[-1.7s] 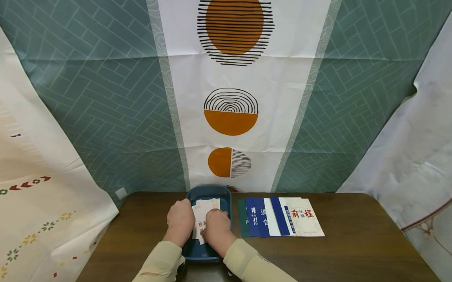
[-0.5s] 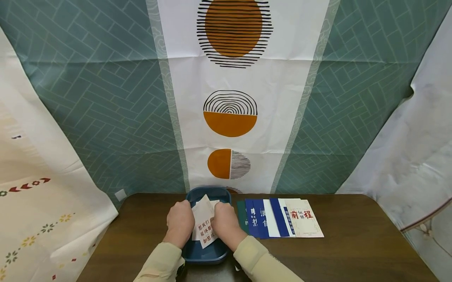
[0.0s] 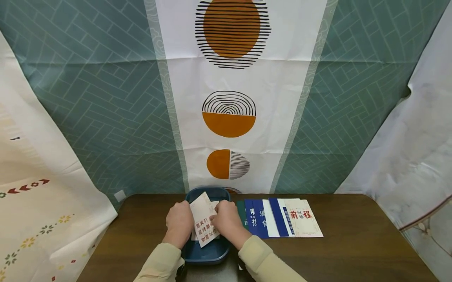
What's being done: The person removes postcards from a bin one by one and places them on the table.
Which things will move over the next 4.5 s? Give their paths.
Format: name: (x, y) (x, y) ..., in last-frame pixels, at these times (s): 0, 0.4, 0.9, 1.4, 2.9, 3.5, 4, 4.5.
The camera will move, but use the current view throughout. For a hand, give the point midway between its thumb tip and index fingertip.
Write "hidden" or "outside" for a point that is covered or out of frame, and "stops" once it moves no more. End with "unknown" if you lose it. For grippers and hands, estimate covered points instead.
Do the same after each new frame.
cream postcard with three rows of red text: (205, 219) (208, 215) (222, 206) (242, 200) (312, 207) (312, 217) stops
right hand: (209, 219) (214, 213) (230, 205) (249, 200) (321, 212) (320, 220) (320, 220) (305, 203)

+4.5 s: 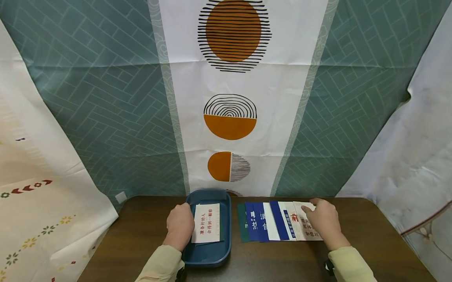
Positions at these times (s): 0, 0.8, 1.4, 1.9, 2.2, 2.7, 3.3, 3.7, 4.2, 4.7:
right hand: (306, 206) (237, 201) (209, 216) (204, 226) (205, 229) (205, 232) (210, 229) (211, 222) stops

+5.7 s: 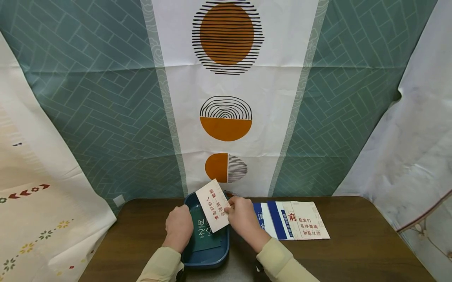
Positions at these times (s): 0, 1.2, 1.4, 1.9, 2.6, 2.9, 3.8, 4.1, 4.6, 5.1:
cream postcard with two lines of red text: (214, 206) (292, 194) (309, 197) (318, 215) (318, 220) stops
right hand: (223, 208) (303, 201) (320, 206) (331, 223) (329, 228) (331, 229) (270, 198) (235, 203) (205, 218) (201, 230)

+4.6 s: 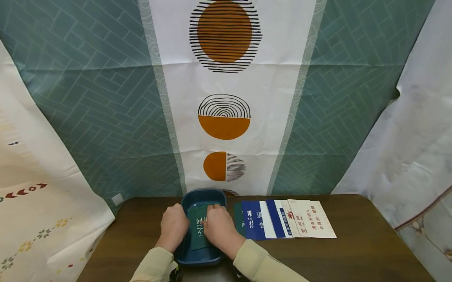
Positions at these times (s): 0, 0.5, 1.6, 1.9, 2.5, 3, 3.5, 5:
green postcard with large white characters: (202, 226) (202, 225) (202, 226) (202, 226) (200, 226) (202, 224) (208, 214) (259, 196)
right hand: (203, 217) (200, 229) (206, 229) (207, 227) (205, 226) (207, 226) (212, 214) (267, 196)

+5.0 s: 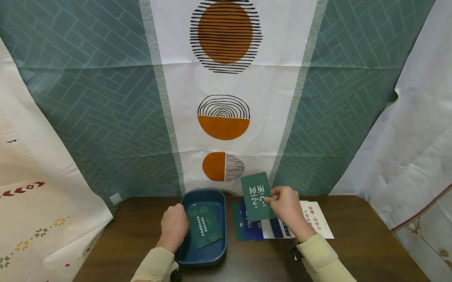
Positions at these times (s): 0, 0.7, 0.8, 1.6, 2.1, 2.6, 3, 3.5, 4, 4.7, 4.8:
green postcard with large white characters: (258, 197) (291, 195) (299, 196) (322, 214) (319, 215) stops
right hand: (265, 197) (301, 194) (309, 195) (333, 213) (330, 216) (330, 218) (331, 218) (331, 219) (329, 213) (282, 182) (275, 182)

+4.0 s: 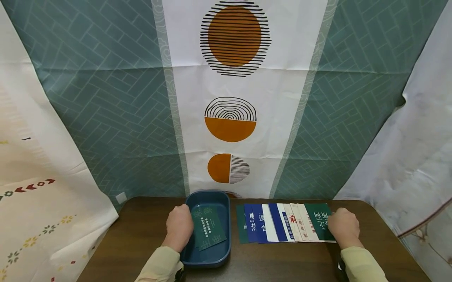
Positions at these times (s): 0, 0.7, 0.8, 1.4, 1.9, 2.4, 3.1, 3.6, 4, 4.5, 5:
right hand: (334, 217) (287, 185) (280, 184) (239, 191) (217, 208) (207, 225) (205, 226) (206, 228) (208, 228) (208, 220) (210, 212)

